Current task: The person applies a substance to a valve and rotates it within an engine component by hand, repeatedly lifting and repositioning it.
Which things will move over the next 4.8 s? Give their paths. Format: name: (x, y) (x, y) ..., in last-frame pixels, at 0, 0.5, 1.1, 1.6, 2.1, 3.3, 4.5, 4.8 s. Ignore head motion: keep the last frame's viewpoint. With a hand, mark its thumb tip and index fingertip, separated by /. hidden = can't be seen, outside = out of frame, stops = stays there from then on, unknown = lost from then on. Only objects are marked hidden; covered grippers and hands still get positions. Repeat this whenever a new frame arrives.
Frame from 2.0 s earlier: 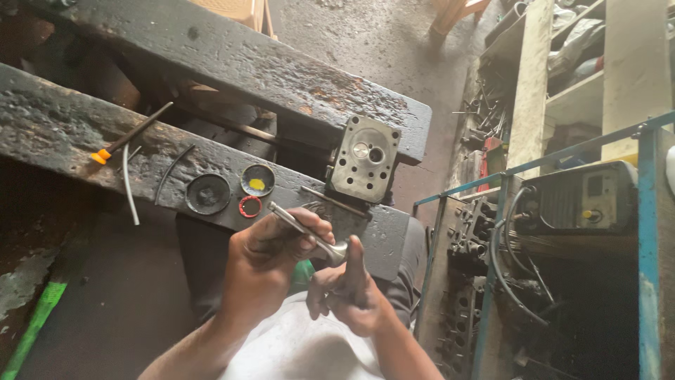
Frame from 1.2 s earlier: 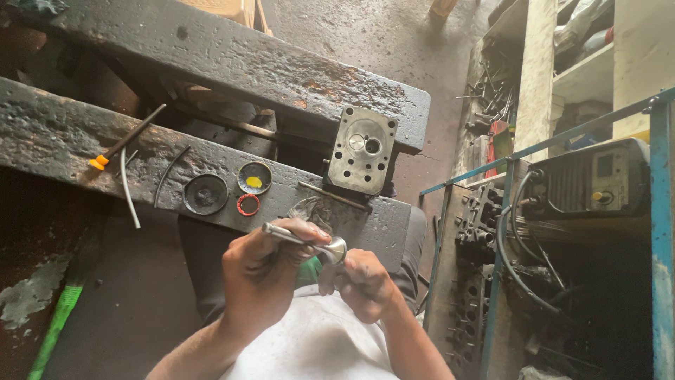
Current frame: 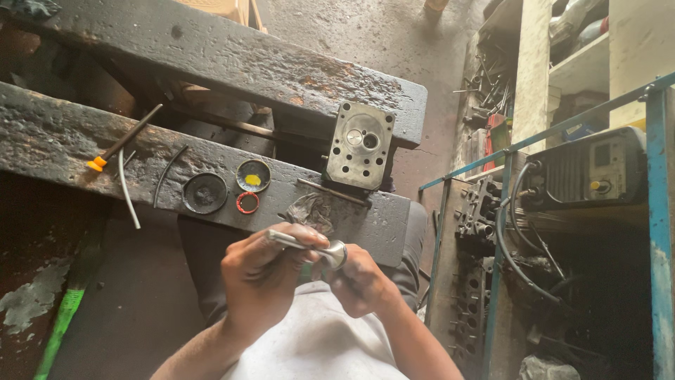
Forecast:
steel engine valve: (312, 247) (316, 247) (309, 238) (318, 239) (325, 239) (313, 233) (156, 219) (132, 234)
left hand: (314, 246)/(314, 244) (310, 244)/(319, 240) (311, 241)/(309, 231) (318, 245)/(319, 228) (326, 242)/(320, 233) (318, 233)/(308, 230) (162, 206)/(157, 220) (137, 222)/(132, 234)
right hand: (342, 260)/(316, 259) (343, 274)/(336, 237) (335, 269)/(328, 270) (343, 268)/(343, 228) (335, 253)/(324, 225) (336, 257)/(318, 246) (285, 229)/(249, 195) (281, 224)/(245, 198)

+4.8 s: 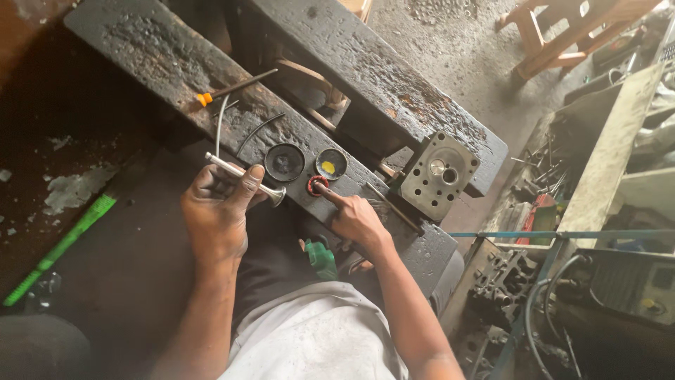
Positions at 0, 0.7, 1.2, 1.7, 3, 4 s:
steel engine valve: (247, 177) (242, 182) (256, 184) (373, 224) (376, 223) (371, 228)
left hand: (257, 169)/(245, 177) (251, 174)/(240, 179) (267, 181)/(257, 180) (375, 231)/(376, 213) (377, 228)/(381, 219) (373, 227)/(376, 222)
right hand: (338, 219)/(317, 182) (341, 218)/(317, 182) (344, 229)/(326, 179) (398, 307)/(415, 245) (406, 299)/(406, 235) (371, 271)/(419, 235)

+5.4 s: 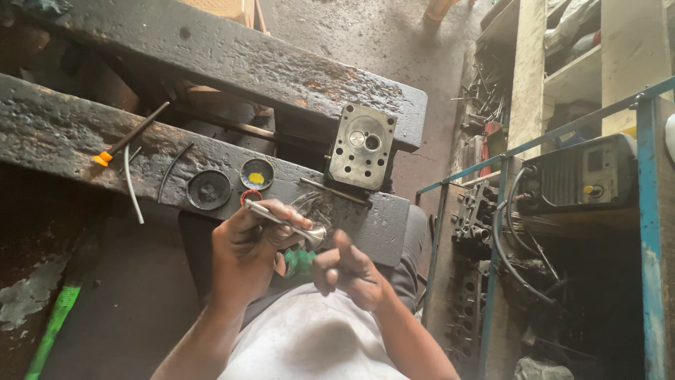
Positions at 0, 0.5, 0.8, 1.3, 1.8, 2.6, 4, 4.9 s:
steel engine valve: (290, 223) (295, 221) (299, 221) (295, 217) (238, 197) (222, 197) (407, 137) (373, 118)
dirty grey rag: (312, 209) (312, 209) (312, 209) (312, 209) (301, 210) (305, 215) (310, 192) (303, 190)
left hand: (287, 225)/(293, 216) (295, 223)/(297, 216) (299, 226)/(297, 213) (298, 221)/(294, 209) (247, 195)/(239, 190) (232, 196)/(226, 192) (338, 201)/(334, 191) (331, 196)/(328, 192)
right hand: (332, 276)/(339, 232) (327, 265)/(328, 216) (331, 264)/(341, 226) (328, 266)/(329, 226) (296, 229)/(298, 201) (307, 225)/(308, 215) (408, 155)/(427, 150) (389, 160)/(383, 131)

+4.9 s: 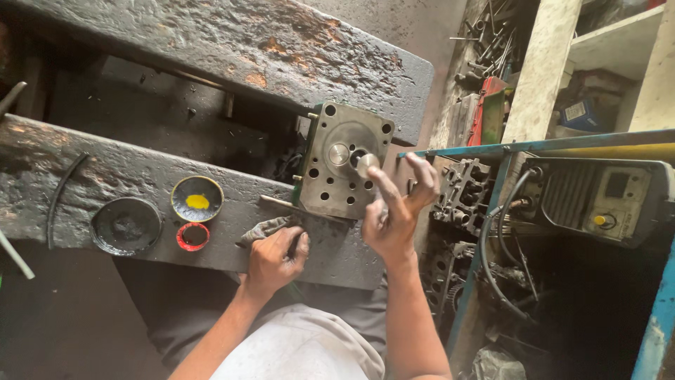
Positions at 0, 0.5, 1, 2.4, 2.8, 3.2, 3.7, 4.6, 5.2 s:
steel engine valve: (366, 164) (370, 172) (377, 215) stops
dirty grey rag: (266, 231) (265, 238) (289, 277) (315, 326) (330, 309) (347, 290) (343, 232) (341, 226) (361, 265)
left hand: (304, 236)/(300, 232) (304, 239)/(300, 233) (272, 270)/(261, 245) (330, 341)/(348, 298) (330, 302)/(337, 293) (338, 283)/(331, 282) (336, 231)/(299, 189) (337, 226)/(302, 185) (341, 276)/(320, 262)
right hand: (384, 199)/(379, 166) (367, 206)/(372, 171) (359, 290)/(354, 271) (334, 324)/(335, 302) (344, 335)/(331, 300) (378, 287)/(362, 266) (360, 213)/(364, 205) (359, 212)/(362, 192) (400, 242)/(390, 238)

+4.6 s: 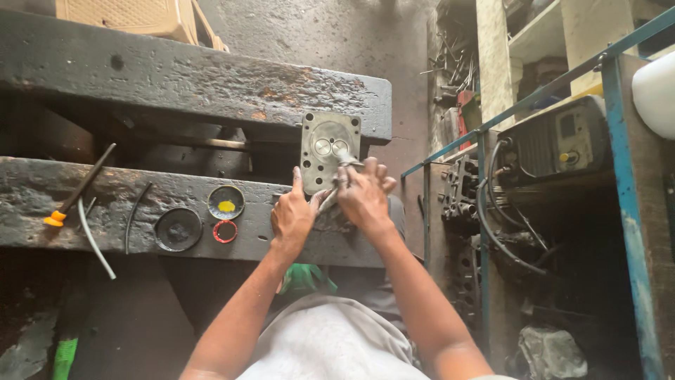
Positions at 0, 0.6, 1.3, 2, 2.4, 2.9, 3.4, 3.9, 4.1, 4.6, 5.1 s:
dirty grey rag: (331, 196) (350, 220) (327, 217) (324, 224) (292, 279) (289, 290) (291, 260) (307, 267) (326, 274) (308, 258) (292, 237)
valve lapping stick: (305, 207) (305, 207) (305, 207) (305, 207) (305, 207) (305, 207) (312, 201) (327, 237) (333, 245) (316, 245) (321, 235)
left hand: (326, 193)/(294, 168) (332, 223)/(317, 221) (323, 228)/(320, 226) (314, 237)/(310, 238) (300, 250)/(302, 250) (279, 244)/(288, 273) (280, 254)/(286, 256) (300, 246)/(313, 238) (314, 262)/(339, 241) (291, 249)/(288, 247) (256, 218)/(251, 220)
right hand: (336, 170)/(339, 162) (370, 184)/(362, 183) (344, 183)/(340, 169) (341, 182)/(340, 170) (302, 294)/(282, 278) (301, 283)/(300, 276) (350, 209)/(353, 203) (343, 247)/(360, 223) (340, 256)/(363, 223) (339, 245)/(333, 235) (361, 254)/(364, 246)

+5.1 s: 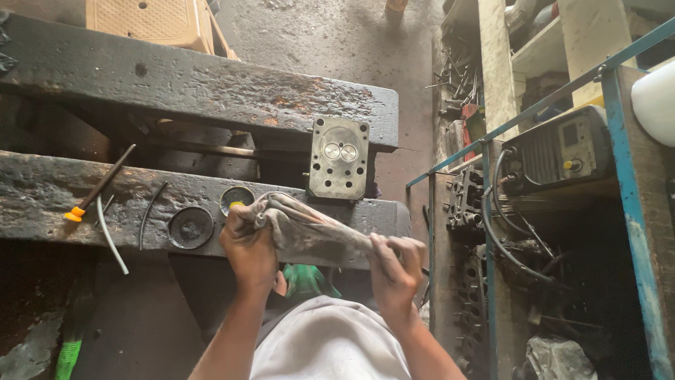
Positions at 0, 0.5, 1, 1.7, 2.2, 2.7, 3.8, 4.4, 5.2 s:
dirty grey rag: (306, 230) (285, 223) (332, 229) (321, 232) (327, 235) stops
valve lapping stick: (335, 226) (331, 217) (352, 210) (351, 136) (349, 137) (358, 142) (358, 137) hidden hidden
left hand: (270, 213)/(267, 214) (284, 213)/(279, 204) (325, 218)/(333, 206) (331, 238)/(325, 223) (332, 232)/(324, 219) (332, 235)/(324, 219) (335, 234)/(315, 213) (361, 76)/(373, 54) (351, 89)/(362, 66)
right hand: (371, 248)/(375, 239) (328, 290)/(341, 247) (427, 202)/(413, 235) (368, 107)/(371, 131) (369, 111)/(362, 122) (372, 136)/(368, 130) (374, 104)/(369, 132) (402, 105)/(376, 111) (398, 101)/(388, 94)

